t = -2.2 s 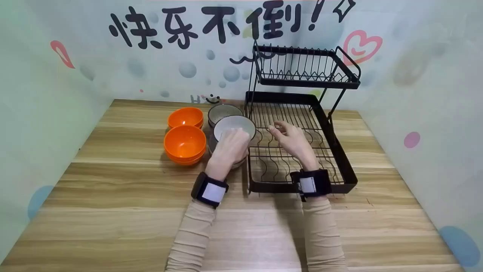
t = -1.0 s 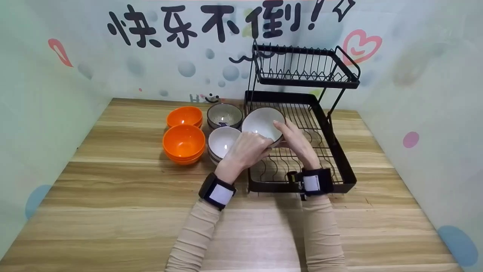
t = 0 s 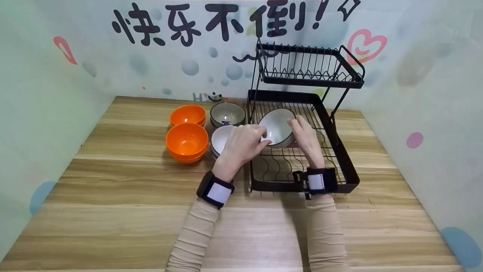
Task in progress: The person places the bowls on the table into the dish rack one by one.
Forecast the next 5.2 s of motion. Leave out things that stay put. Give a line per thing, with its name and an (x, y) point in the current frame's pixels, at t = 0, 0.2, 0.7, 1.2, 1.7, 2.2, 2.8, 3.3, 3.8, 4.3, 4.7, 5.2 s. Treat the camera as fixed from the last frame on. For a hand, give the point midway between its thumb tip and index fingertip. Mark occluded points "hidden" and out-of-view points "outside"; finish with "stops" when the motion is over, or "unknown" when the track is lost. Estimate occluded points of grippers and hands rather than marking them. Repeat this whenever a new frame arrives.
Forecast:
white bowl with dark rim: (277, 128) (279, 128) (277, 129) (275, 125) (275, 119) (272, 121) (268, 120) (268, 121) stops
left hand: (266, 134) (258, 142) (252, 150) stops
right hand: (287, 115) (290, 114) (288, 111) (281, 105) (276, 100) (272, 103) (267, 104) (268, 107) stops

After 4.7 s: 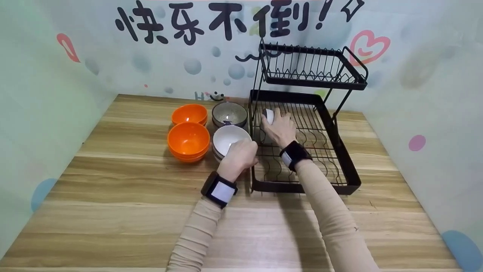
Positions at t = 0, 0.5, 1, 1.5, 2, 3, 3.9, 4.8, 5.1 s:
white bowl with dark rim: (268, 123) (269, 125) (269, 123) (271, 129) (280, 126) stops
left hand: (252, 151) (253, 152) (253, 152) (254, 152) (254, 153) (241, 152) stops
right hand: (267, 108) (267, 107) (267, 105) (269, 108) (274, 119) (275, 123) (276, 123) stops

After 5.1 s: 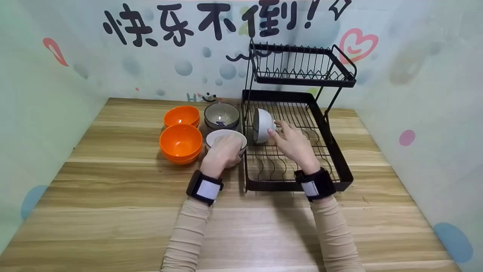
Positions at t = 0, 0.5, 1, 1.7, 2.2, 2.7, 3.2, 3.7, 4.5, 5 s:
white bowl with dark rim: (226, 143) (232, 135) (245, 127) (263, 128) (268, 129) (270, 130) (269, 131) (274, 130) (279, 129) (289, 127)
left hand: (234, 150) (236, 146) (245, 143) (259, 144) (265, 146) (267, 147) (271, 149) (263, 141) (248, 149) (247, 148)
right hand: (271, 120) (272, 120) (275, 117) (277, 116) (280, 115) (282, 116) (285, 114) (288, 114) (294, 113) (301, 108)

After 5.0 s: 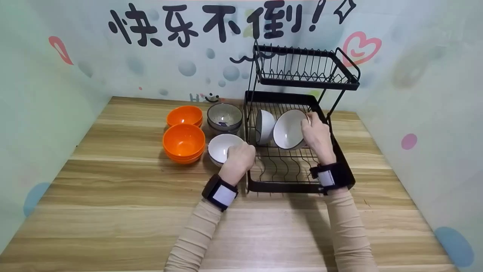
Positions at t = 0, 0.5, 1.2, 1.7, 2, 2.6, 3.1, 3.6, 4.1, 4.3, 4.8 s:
white bowl with dark rim: (291, 130) (291, 124) (291, 119) (287, 120) (283, 122) (280, 123) stops
right hand: (304, 111) (301, 105) (299, 99) (291, 99) (288, 101) (283, 104) (280, 105) stops

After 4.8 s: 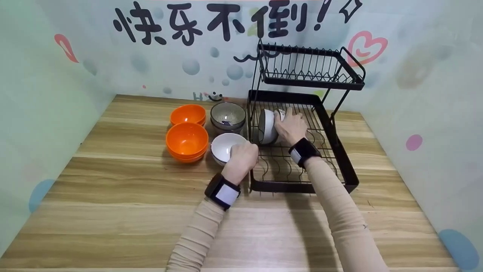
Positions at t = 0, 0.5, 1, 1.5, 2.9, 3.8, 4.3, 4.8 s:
white bowl with dark rim: (281, 122) (280, 123) (278, 125) (279, 126) (288, 130) stops
white bowl with dark rim: (228, 148) (228, 148) (228, 148) (228, 148) (228, 148) (229, 148) (229, 144) (243, 129)
left hand: (252, 150) (252, 150) (253, 150) (252, 150) (243, 151) (242, 148) (240, 143) (246, 137)
right hand: (282, 105) (281, 105) (279, 105) (277, 107) (281, 127) (281, 129) (283, 122) (284, 118)

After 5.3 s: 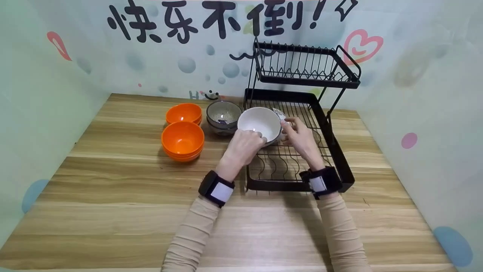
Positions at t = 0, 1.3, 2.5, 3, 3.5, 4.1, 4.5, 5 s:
white bowl with dark rim: (259, 126) (276, 127) (290, 121) (294, 120) (300, 119) (301, 111) (303, 109) (301, 114)
left hand: (255, 137) (270, 138) (250, 145) stops
right hand: (281, 115) (290, 117) (306, 110) (311, 109) (315, 109) (312, 94) (312, 91) (308, 96)

